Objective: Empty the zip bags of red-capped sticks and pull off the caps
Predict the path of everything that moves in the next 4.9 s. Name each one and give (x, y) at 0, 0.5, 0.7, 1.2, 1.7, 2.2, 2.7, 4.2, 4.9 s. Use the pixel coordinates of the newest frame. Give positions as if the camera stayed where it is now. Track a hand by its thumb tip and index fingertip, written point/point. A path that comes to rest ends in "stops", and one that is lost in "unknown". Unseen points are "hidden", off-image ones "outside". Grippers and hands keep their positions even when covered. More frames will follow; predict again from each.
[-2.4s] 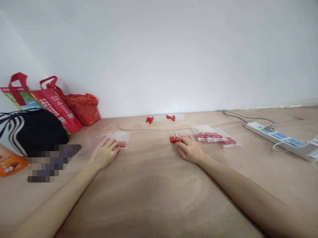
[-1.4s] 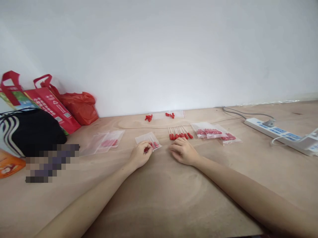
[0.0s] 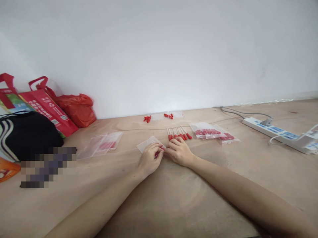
clear zip bag: (151, 145) (150, 145) (151, 145) (151, 145) (157, 153) (161, 152) (161, 155) stops
left hand: (162, 151)/(163, 154) (160, 151)/(162, 155) (160, 151)/(162, 155) (156, 148)/(158, 151) (155, 149)/(157, 144) (158, 157)/(158, 149) (158, 160)/(160, 151) stops
right hand: (165, 151)/(166, 152) (165, 152)/(164, 154) (165, 153)/(163, 155) (164, 155)/(162, 155) (170, 148)/(166, 149) (173, 152)/(166, 142) (168, 155)/(166, 149) (169, 162)/(167, 155) (171, 161)/(170, 154)

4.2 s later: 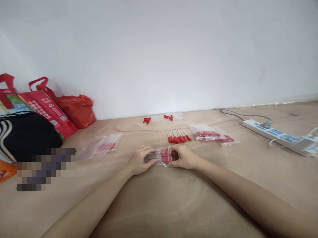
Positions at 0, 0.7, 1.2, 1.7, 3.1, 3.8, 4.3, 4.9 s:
bunch of red-capped sticks: (164, 155) (168, 155) (169, 156) (174, 152) (165, 135) (164, 138) stops
right hand: (169, 165)/(167, 157) (171, 163)/(170, 156) (174, 162)/(169, 157) (173, 160)/(172, 154) (164, 137)/(161, 137) (168, 140)/(169, 139) (166, 162)/(170, 159) (168, 166)/(171, 161)

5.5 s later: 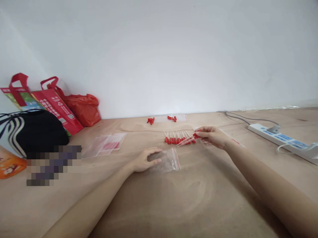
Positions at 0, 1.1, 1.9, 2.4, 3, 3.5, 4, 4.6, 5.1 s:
clear zip bag: (164, 161) (163, 161) (163, 161) (164, 161) (164, 163) (156, 170) (132, 161) (99, 149) (99, 149)
clear zip bag: (113, 142) (113, 142) (113, 142) (113, 142) (113, 142) (113, 142) (113, 142) (117, 138) (131, 143)
bunch of red-capped sticks: (189, 139) (163, 139) stops
left hand: (161, 159)/(163, 151) (165, 142)/(164, 143) (163, 144)/(163, 140) (164, 154)/(167, 150) (167, 172)/(171, 157) (154, 154)/(150, 156) unknown
right hand: (195, 135)/(195, 133) (168, 142)/(167, 144) (173, 146)/(170, 142) (181, 160)/(177, 154) (177, 170)/(171, 157) (178, 167)/(173, 160) stops

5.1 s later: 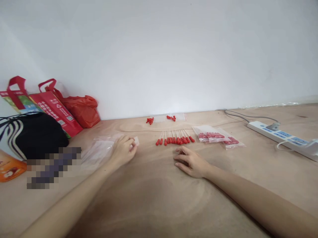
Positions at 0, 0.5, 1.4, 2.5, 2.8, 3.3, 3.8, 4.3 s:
clear zip bag: (128, 144) (143, 158) (153, 163) (151, 164) (151, 164) (151, 164) (158, 163) (159, 165)
left hand: (136, 145)/(134, 148) (142, 170)/(140, 174) (168, 170)/(168, 172) (167, 166)/(167, 169) (167, 165)/(167, 169) (165, 165)/(167, 170) (155, 158)/(155, 164) (157, 169)/(160, 156)
right hand: (178, 166)/(174, 161) (178, 165)/(174, 161) (177, 165)/(172, 166) (175, 162)/(173, 166) (173, 164)/(174, 167) (172, 165)/(173, 169) (173, 166)/(175, 167) (172, 165)/(169, 163)

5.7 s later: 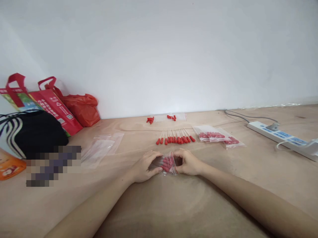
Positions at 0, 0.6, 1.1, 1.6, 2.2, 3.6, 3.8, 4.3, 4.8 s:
bunch of red-capped sticks: (166, 161) (175, 156) (186, 133) (154, 142) hidden (153, 140) stops
left hand: (162, 169)/(165, 157) (160, 168)/(164, 156) (160, 160)/(161, 151) unknown
right hand: (170, 173)/(167, 163) (177, 161)/(178, 153) (193, 132)/(194, 130) (160, 150)/(153, 145) (183, 156)/(181, 156) (178, 161)/(179, 164) (178, 161)/(179, 164) (176, 162)/(175, 164) (167, 174)/(167, 168)

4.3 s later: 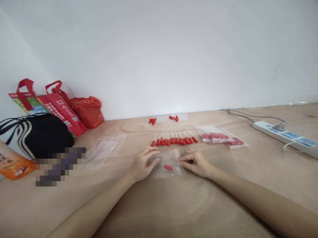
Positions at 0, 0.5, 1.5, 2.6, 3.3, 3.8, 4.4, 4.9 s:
clear zip bag: (164, 164) (165, 164) (167, 166) (171, 168) (131, 156) (107, 148) (105, 152) (105, 152)
clear zip bag: (217, 134) (217, 134) (217, 134) (217, 134) (215, 135) (200, 146) (174, 165) (172, 167)
single red-capped stick: (165, 166) (166, 168) (175, 133) hidden hidden hidden hidden hidden
left hand: (158, 159)/(160, 153) (163, 170)/(168, 157) (174, 174)/(182, 162) (165, 160)/(165, 151) unknown
right hand: (179, 163)/(178, 165) (169, 175)/(170, 169) (176, 135)/(175, 134) (184, 184)/(173, 166) (215, 143)/(212, 133) unknown

